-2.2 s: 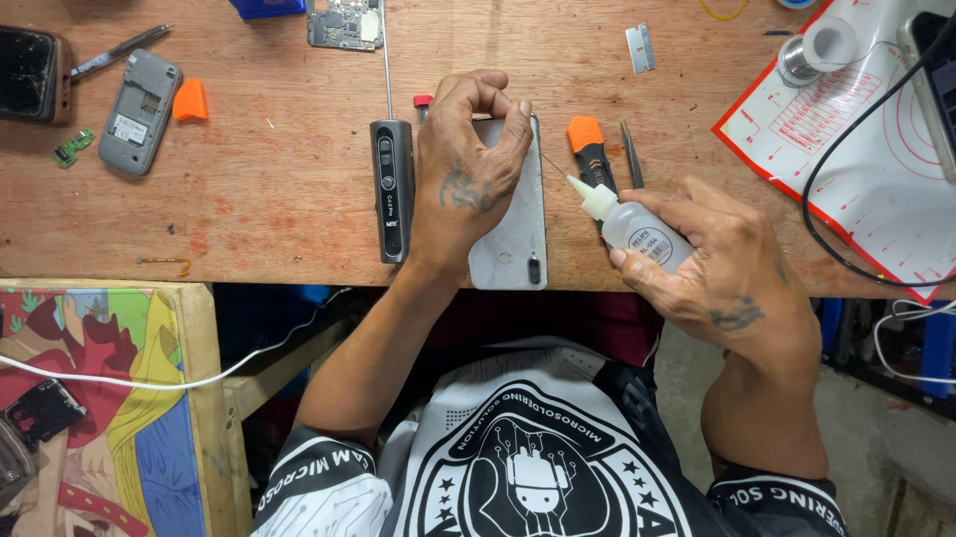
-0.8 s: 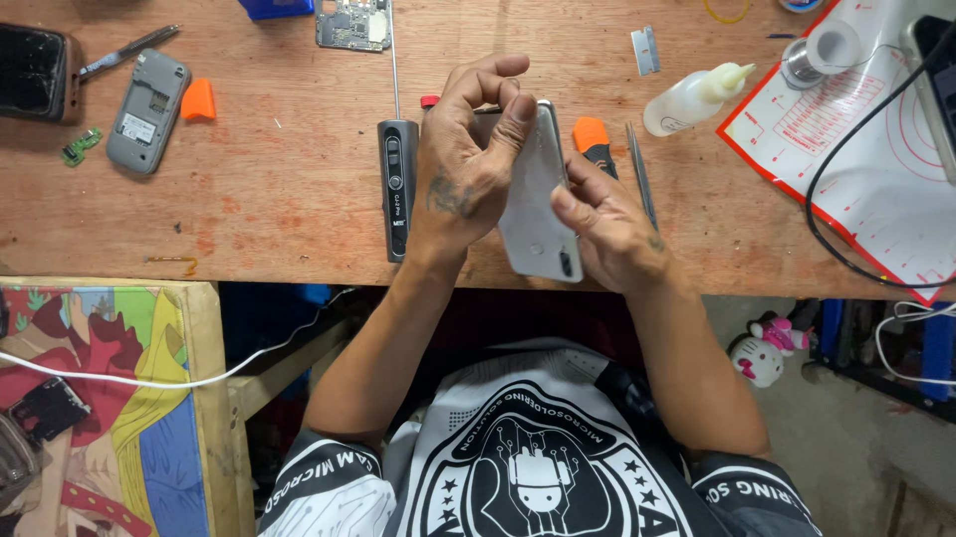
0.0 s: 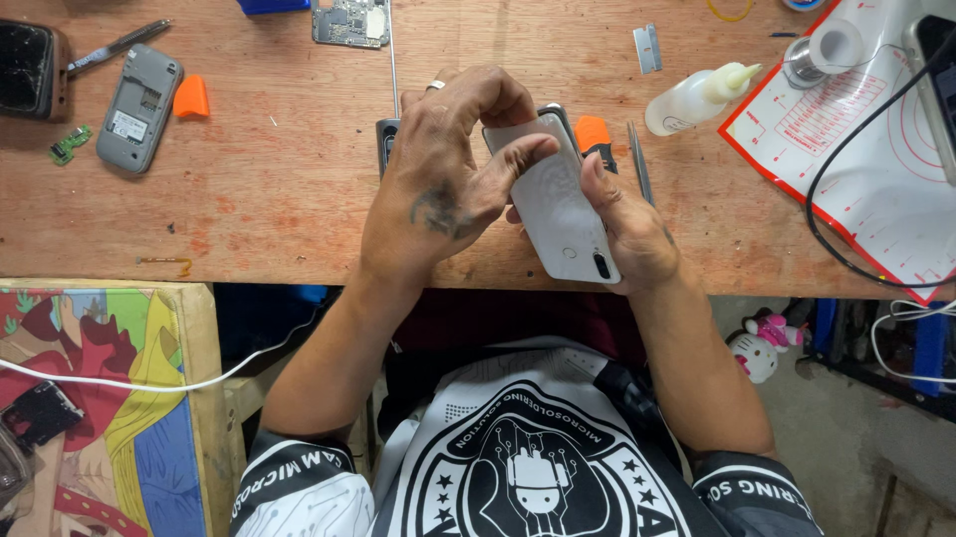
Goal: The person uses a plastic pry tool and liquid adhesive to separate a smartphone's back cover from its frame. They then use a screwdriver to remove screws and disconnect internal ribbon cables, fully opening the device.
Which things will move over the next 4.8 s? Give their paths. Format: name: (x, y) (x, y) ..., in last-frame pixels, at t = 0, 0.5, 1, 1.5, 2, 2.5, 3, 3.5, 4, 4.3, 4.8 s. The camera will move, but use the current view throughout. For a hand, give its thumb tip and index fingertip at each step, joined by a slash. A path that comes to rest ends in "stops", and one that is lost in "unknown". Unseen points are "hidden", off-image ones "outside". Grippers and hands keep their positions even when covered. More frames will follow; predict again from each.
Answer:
left hand: (563, 148)/(527, 128) (551, 129)/(524, 135) (543, 125)/(527, 136) (544, 125)/(524, 138) (543, 127)/(526, 141) (538, 126)/(528, 142) (543, 129)/(529, 142) (547, 123)/(525, 147) (543, 121)/(534, 145) stops
right hand: (602, 158)/(528, 171) (599, 155)/(524, 166) (599, 157)/(529, 165) (602, 155)/(531, 163) (605, 156)/(527, 163) (610, 157)/(529, 164) (610, 159)/(529, 164) (629, 146)/(535, 165) (616, 153)/(535, 153) (621, 156)/(541, 148) (622, 158)/(543, 151)

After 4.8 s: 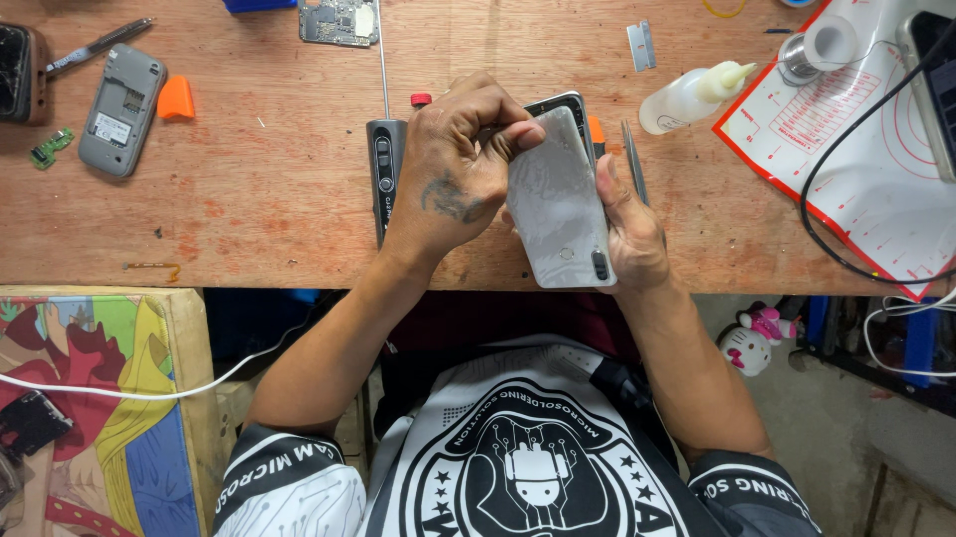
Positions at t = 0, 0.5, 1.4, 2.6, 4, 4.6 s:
smartphone body: (562, 188) (563, 188) (563, 191) (565, 172) (547, 170) (551, 171)
white phone back cover: (556, 198) (555, 200) (555, 204) (559, 183) (535, 172) (539, 172)
left hand: (537, 127)/(533, 143) (536, 130)/(535, 149) (538, 133)/(533, 152) (557, 100)/(551, 112) (551, 178)/(533, 167) (554, 178)/(541, 162)
right hand: (614, 157)/(536, 150) (615, 159)/(537, 152) (616, 168)/(538, 170) (632, 147)/(565, 127) (605, 146)/(545, 131) (612, 148)/(544, 138)

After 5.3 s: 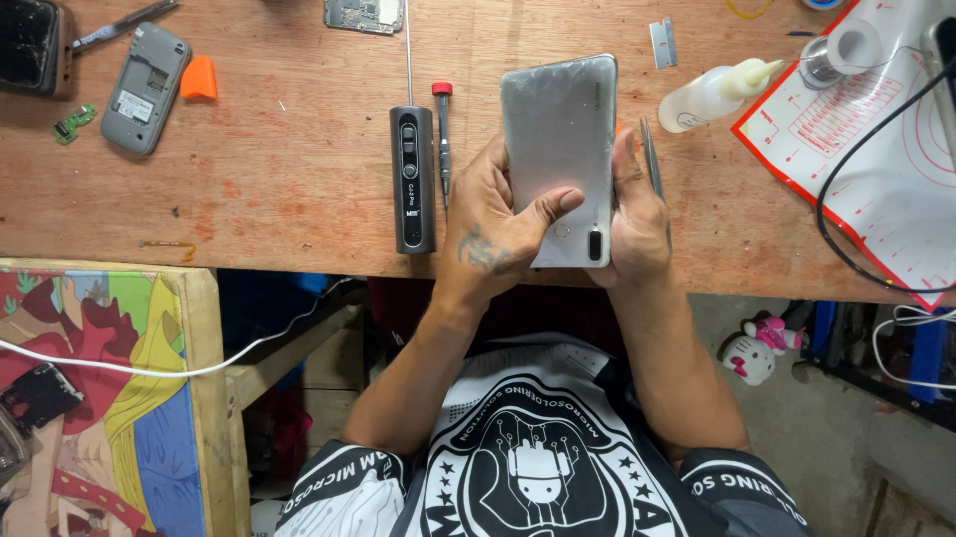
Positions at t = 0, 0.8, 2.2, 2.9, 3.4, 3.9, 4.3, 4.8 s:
smartphone body: (565, 161) (569, 161) (567, 150) (547, 127) (547, 144) (533, 130) (547, 142) (533, 138)
white phone back cover: (560, 160) (557, 164) (552, 155) (589, 139) (581, 150) (572, 134) (551, 136) (536, 131)
left hand: (582, 193)/(562, 153) (578, 191)/(560, 151) (585, 207)/(574, 178) (540, 244)/(554, 166) (547, 272)/(564, 172) (557, 251)/(530, 143) (533, 227)/(504, 130) (521, 211)/(462, 116)
right hand: (635, 135)/(562, 129) (633, 139)/(580, 133) (632, 142)/(568, 132) (636, 124)/(577, 124) (617, 140)/(580, 141) (622, 151)/(584, 112) (588, 164)/(584, 121) (552, 234)/(590, 120)

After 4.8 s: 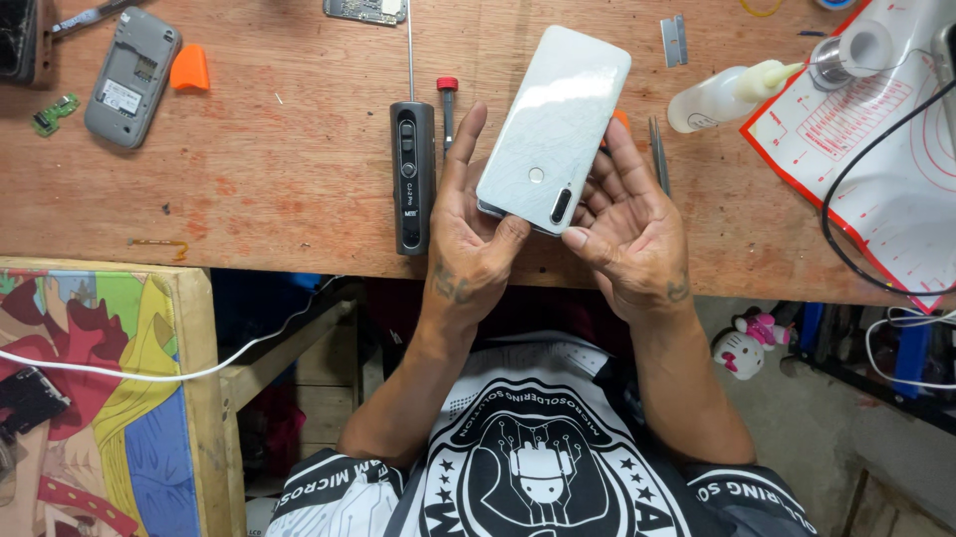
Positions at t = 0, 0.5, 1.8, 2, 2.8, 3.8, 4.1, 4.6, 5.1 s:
smartphone body: (551, 136) (541, 138) (533, 205) (533, 213) (537, 220) (549, 211) stops
white phone back cover: (554, 128) (544, 133) (543, 197) (536, 195) (552, 201) (550, 194) (550, 195) (548, 196) (564, 206)
left hand: (536, 212)/(476, 109) (479, 229)/(453, 107) (564, 241)/(527, 126) (558, 240)/(527, 134) (554, 226)/(535, 144) (558, 215)/(546, 153) (558, 216)/(544, 155) (557, 216)/(543, 155) (564, 212)/(504, 118)
right hand: (569, 237)/(609, 117) (549, 249)/(619, 129) (555, 252)/(554, 191) (560, 250)/(559, 211) (564, 225)/(574, 212) (544, 184)/(547, 172) (549, 184)/(547, 171) (549, 185)/(554, 178) (556, 240)/(565, 197)

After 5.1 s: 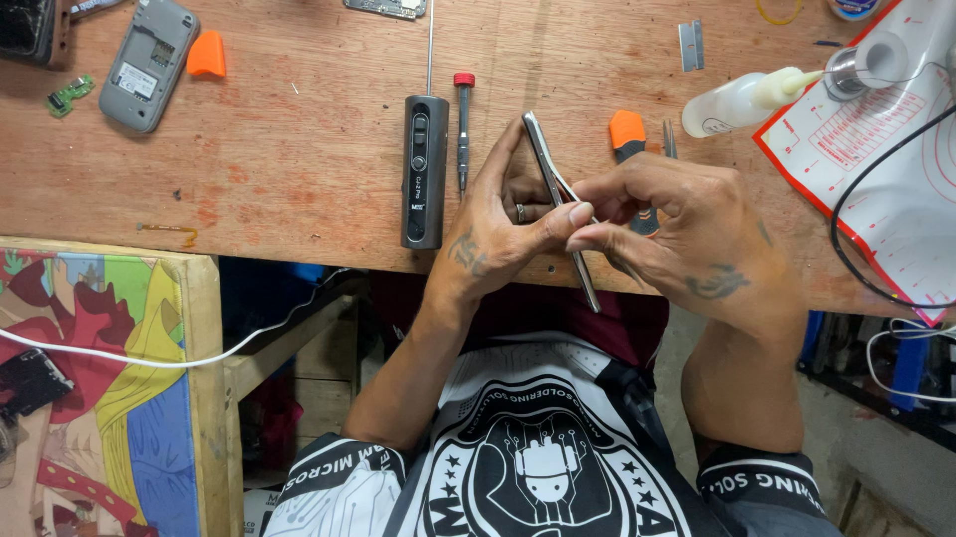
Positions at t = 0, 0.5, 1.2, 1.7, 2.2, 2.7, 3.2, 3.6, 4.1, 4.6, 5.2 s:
clear needle-tip squeeze bottle: (741, 103) (741, 103) (741, 103) (710, 82) (629, 39) (628, 32) (630, 21) (667, 2) (660, 30) stops
left hand: (579, 210)/(517, 117) (575, 204)/(522, 100) (566, 188)/(519, 94) (580, 193)/(535, 108) (576, 199)/(545, 111) (573, 194)/(543, 113) (569, 198)/(538, 119) (575, 201)/(541, 111) (573, 203)/(536, 108) (574, 206)/(530, 105) (578, 211)/(531, 102)
right hand: (571, 238)/(581, 195) (587, 211)/(590, 199) (635, 251)/(659, 207) (670, 89)/(704, 42) (659, 33)/(613, 7) (684, 28)/(616, 8) (679, 20)/outside (642, 31)/(656, 15) (645, 105)/(698, 60) (589, 227)/(590, 206) (590, 220)/(599, 212)

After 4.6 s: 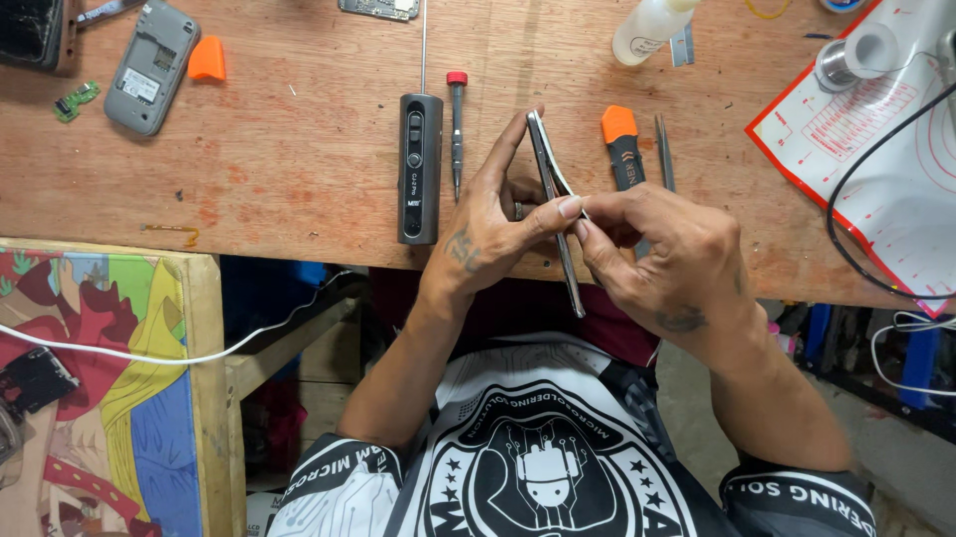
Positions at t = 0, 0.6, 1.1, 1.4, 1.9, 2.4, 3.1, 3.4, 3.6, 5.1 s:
smartphone body: (556, 213) (558, 214) (541, 206) (539, 207) (526, 203) (528, 204) (544, 208) stops
white phone back cover: (578, 209) (572, 199) (575, 190) (589, 184) (596, 184) (597, 190) (600, 197) (600, 190) stops
left hand: (569, 204)/(527, 105) (573, 209)/(528, 102) (561, 214)/(515, 91) (552, 229)/(515, 102) (488, 197)/(538, 180) (485, 196)/(527, 176) (509, 177)/(550, 187) (506, 175)/(549, 165) (509, 177)/(548, 159) (504, 174)/(522, 135)
right hand: (585, 225)/(585, 204) (585, 217)/(594, 210) (611, 212)/(620, 202) (620, 204)/(630, 197) (618, 204)/(632, 204) (616, 215)/(630, 209) (610, 217)/(626, 212) (612, 208)/(625, 195) (616, 205)/(626, 192) (621, 205)/(632, 185)

